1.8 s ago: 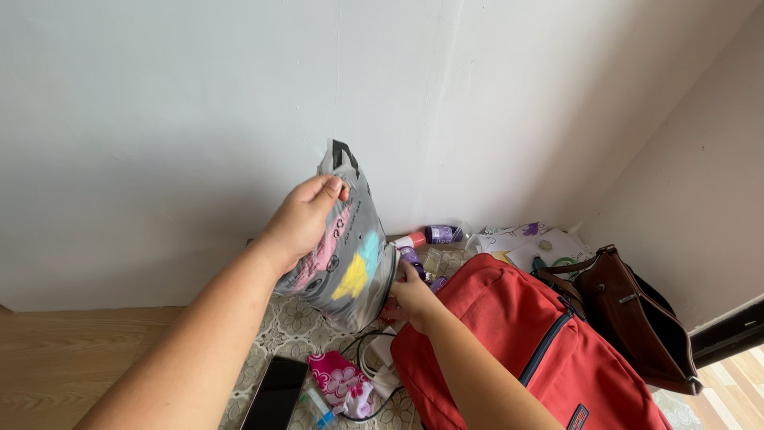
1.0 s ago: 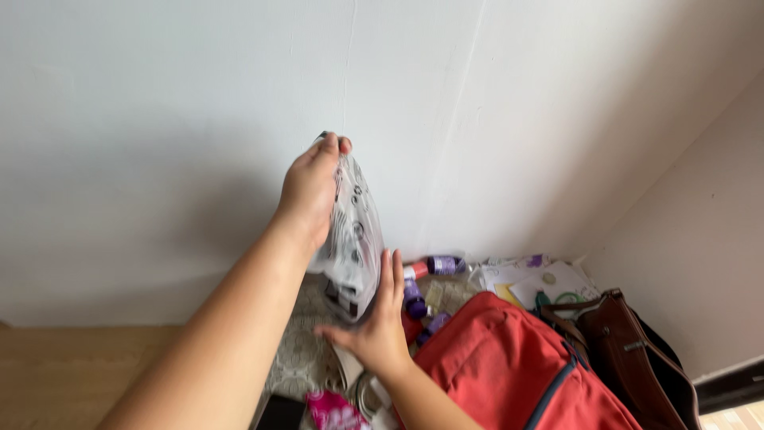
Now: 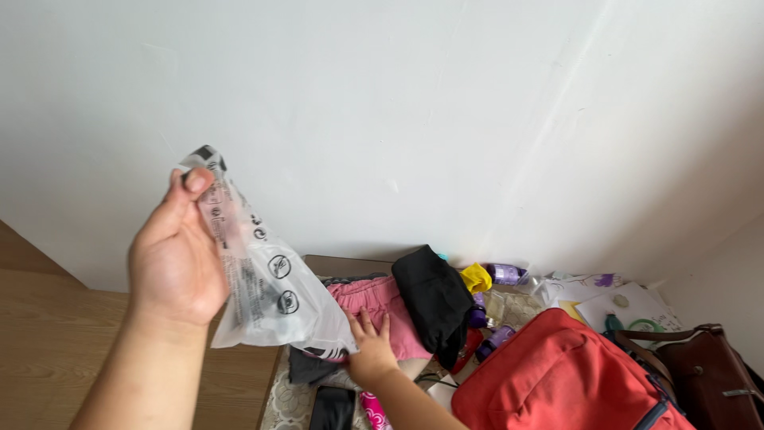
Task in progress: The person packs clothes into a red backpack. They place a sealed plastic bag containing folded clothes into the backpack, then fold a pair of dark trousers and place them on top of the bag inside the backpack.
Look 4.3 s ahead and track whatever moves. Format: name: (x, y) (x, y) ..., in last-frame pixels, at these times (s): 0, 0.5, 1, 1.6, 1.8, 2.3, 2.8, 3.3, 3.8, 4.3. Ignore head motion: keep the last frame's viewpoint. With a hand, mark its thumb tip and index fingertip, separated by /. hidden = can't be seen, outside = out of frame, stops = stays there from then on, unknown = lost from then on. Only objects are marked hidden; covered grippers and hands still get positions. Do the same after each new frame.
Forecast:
frosted SHEIN plastic zip bag: (265, 275) (335, 250) (388, 361) outside outside outside outside outside outside outside
stack of folded clothes: (388, 313) (482, 235) (448, 281) stops
left hand: (174, 169)/(195, 192) (135, 162)/(149, 192) (282, 293)/(291, 316) outside outside outside outside outside outside outside
right hand: (338, 357)/(334, 312) (488, 262)/(493, 249) (484, 375)/(471, 353) outside outside outside outside outside outside unknown

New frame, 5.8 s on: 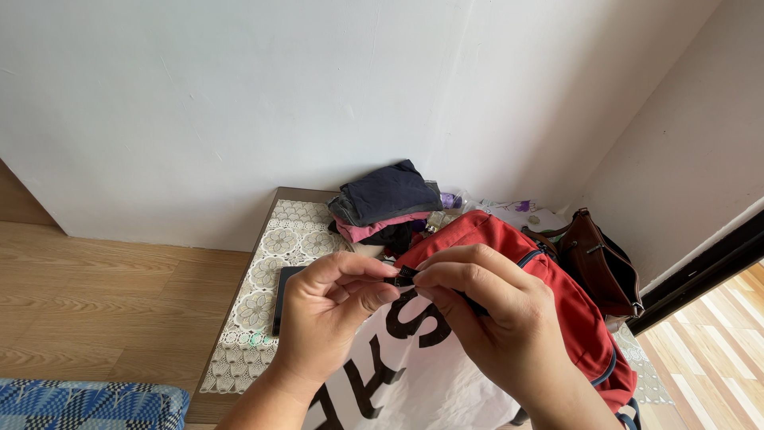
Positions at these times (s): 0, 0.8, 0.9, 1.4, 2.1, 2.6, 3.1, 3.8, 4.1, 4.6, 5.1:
frosted SHEIN plastic zip bag: (406, 370) (412, 363) (413, 364) (413, 372) (428, 383) (447, 396) (439, 411) (453, 415) (428, 414) (445, 414) (451, 415)
small black zipper slider: (400, 278) (413, 282) (415, 282) (420, 288) (431, 311) (439, 324) (435, 341) (443, 361) (426, 344) (434, 351) (428, 354)
left hand: (391, 293)/(388, 272) (406, 292)/(399, 273) (408, 292)/(401, 272) (417, 297)/(404, 276) (431, 323)/(412, 300) (442, 333)/(419, 312) (447, 350)/(423, 316) (447, 371)/(427, 338) (434, 356)/(412, 322) (442, 365)/(422, 330) (437, 376)/(418, 339)
right hand: (424, 289)/(429, 279) (437, 285)/(444, 275) (439, 285)/(448, 273) (443, 294)/(453, 280) (453, 326)/(457, 311) (465, 327)/(454, 298) (463, 363)/(471, 341) (462, 387)/(487, 350) (453, 391)/(478, 355) (456, 366)/(476, 354) (456, 368)/(478, 353)

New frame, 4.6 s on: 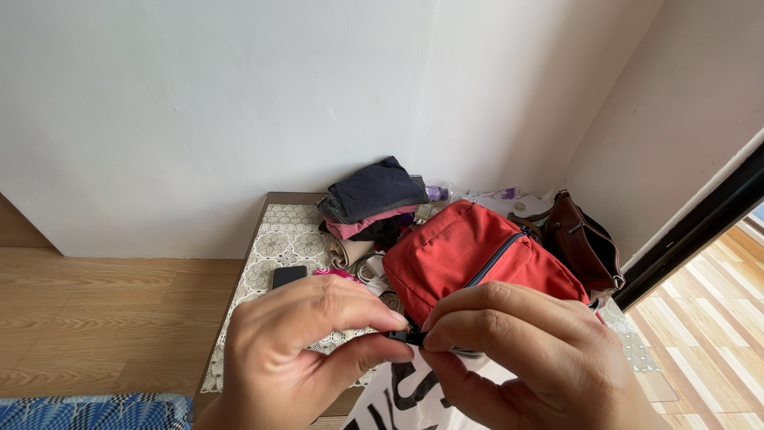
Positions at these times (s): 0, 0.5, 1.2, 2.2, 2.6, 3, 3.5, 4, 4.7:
frosted SHEIN plastic zip bag: (412, 397) (417, 397) (429, 401) (426, 396) (435, 402) (435, 406) (444, 384) (416, 307) (416, 347)
small black zipper slider: (400, 337) (395, 340) (413, 356) (452, 345) (452, 354) (457, 352) (470, 350) (454, 352) (441, 296)
left hand: (409, 350)/(387, 317) (405, 361)/(383, 326) (421, 371)/(406, 341) (442, 351)/(425, 328) (450, 348)/(433, 328) (454, 357)/(437, 325) (451, 347)/(432, 337) (438, 340)/(417, 335) (420, 289)/(412, 286)
right hand: (424, 351)/(440, 337) (424, 352)/(443, 336) (441, 351)/(459, 351) (461, 348)/(471, 332) (454, 350)/(467, 339) (474, 341)/(480, 332) (466, 367)/(468, 333) (450, 353)/(464, 332) (438, 309)/(447, 280)

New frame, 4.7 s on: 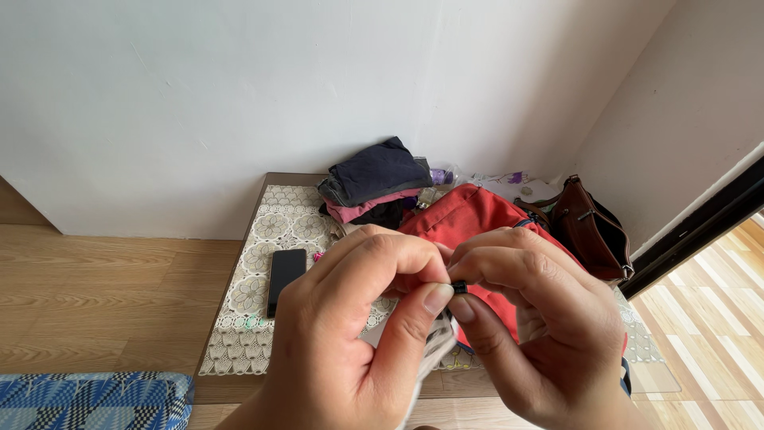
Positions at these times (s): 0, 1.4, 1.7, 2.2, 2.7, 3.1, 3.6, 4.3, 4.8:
frosted SHEIN plastic zip bag: (432, 343) (412, 366) (405, 366) (404, 362) (411, 361) (408, 355) (382, 313) (358, 275) (338, 302)
small black zipper slider: (458, 288) (427, 311) (428, 304) (417, 292) (401, 295) (409, 287) (309, 227) (329, 208) (387, 249)
left hand: (440, 281)/(431, 277) (422, 305)/(403, 290) (389, 275)/(372, 271) (399, 294)/(391, 269) (392, 294)/(371, 275) (387, 292)/(374, 265) (273, 222)/(281, 212) (301, 197)/(311, 200) (272, 200)/(286, 208)
right hand: (454, 301)/(465, 271) (423, 318)/(443, 294) (423, 315)/(442, 297) (421, 311)/(435, 274) (444, 311)/(457, 291) (454, 317)/(462, 286) (511, 274)/(516, 268) (436, 247)/(447, 216) (374, 256)/(394, 241)

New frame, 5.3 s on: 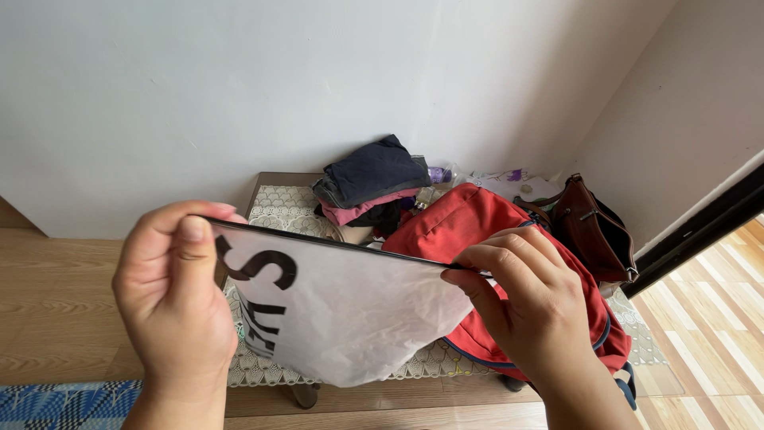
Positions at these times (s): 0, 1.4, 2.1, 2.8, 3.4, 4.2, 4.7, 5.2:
frosted SHEIN plastic zip bag: (340, 305) (383, 336) (445, 376) (449, 382) (441, 386) (426, 357) (429, 343) (437, 330)
small black zipper slider: (460, 268) (438, 291) (448, 311) (456, 317) (454, 333) (407, 290) (359, 273) (340, 269)
left hand: (200, 220)/(222, 225) (303, 242)/(275, 196) (441, 312)/(435, 291) (454, 319)/(448, 295) (450, 327)/(440, 312) (401, 286)/(397, 271) (356, 272)/(350, 260) (340, 273)/(331, 258)
right hand: (449, 274)/(467, 264) (452, 309)/(473, 282) (462, 325)/(476, 310) (475, 329)/(487, 317) (480, 348)/(497, 339) (542, 314)/(550, 308) (582, 281)/(582, 279) (603, 268)/(602, 274)

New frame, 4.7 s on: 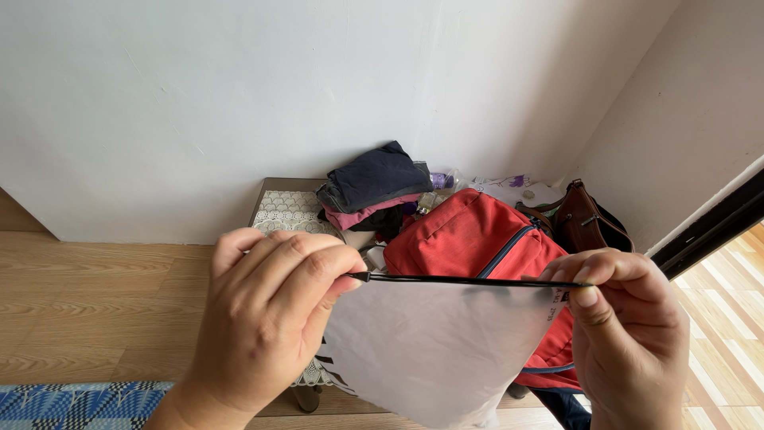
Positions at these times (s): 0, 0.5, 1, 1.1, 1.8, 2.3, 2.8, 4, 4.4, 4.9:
frosted SHEIN plastic zip bag: (430, 346) (438, 334) (430, 325) (430, 329) (419, 374) (427, 373) (419, 360) (393, 378) (390, 382) (387, 385)
small black zipper slider: (361, 276) (342, 272) (352, 263) (374, 273) (425, 317) (409, 321) (367, 307) (367, 293) (368, 299) (372, 300)
left hand: (357, 274)/(352, 263) (341, 275)/(333, 260) (355, 268)/(345, 253) (375, 280)/(364, 264) (423, 327)/(398, 314) (411, 332)/(385, 313) (379, 309)/(349, 293) (376, 307)/(362, 279) (380, 318)/(367, 289) (381, 320)/(368, 289)
right hand: (583, 287)/(584, 285) (605, 274)/(605, 280) (587, 246)/(596, 216) (506, 275)/(523, 228) (431, 316)/(434, 305) (453, 316)/(463, 304) (480, 291)/(491, 283) (417, 310)/(429, 278) (408, 314)/(420, 282) (413, 331)/(412, 293)

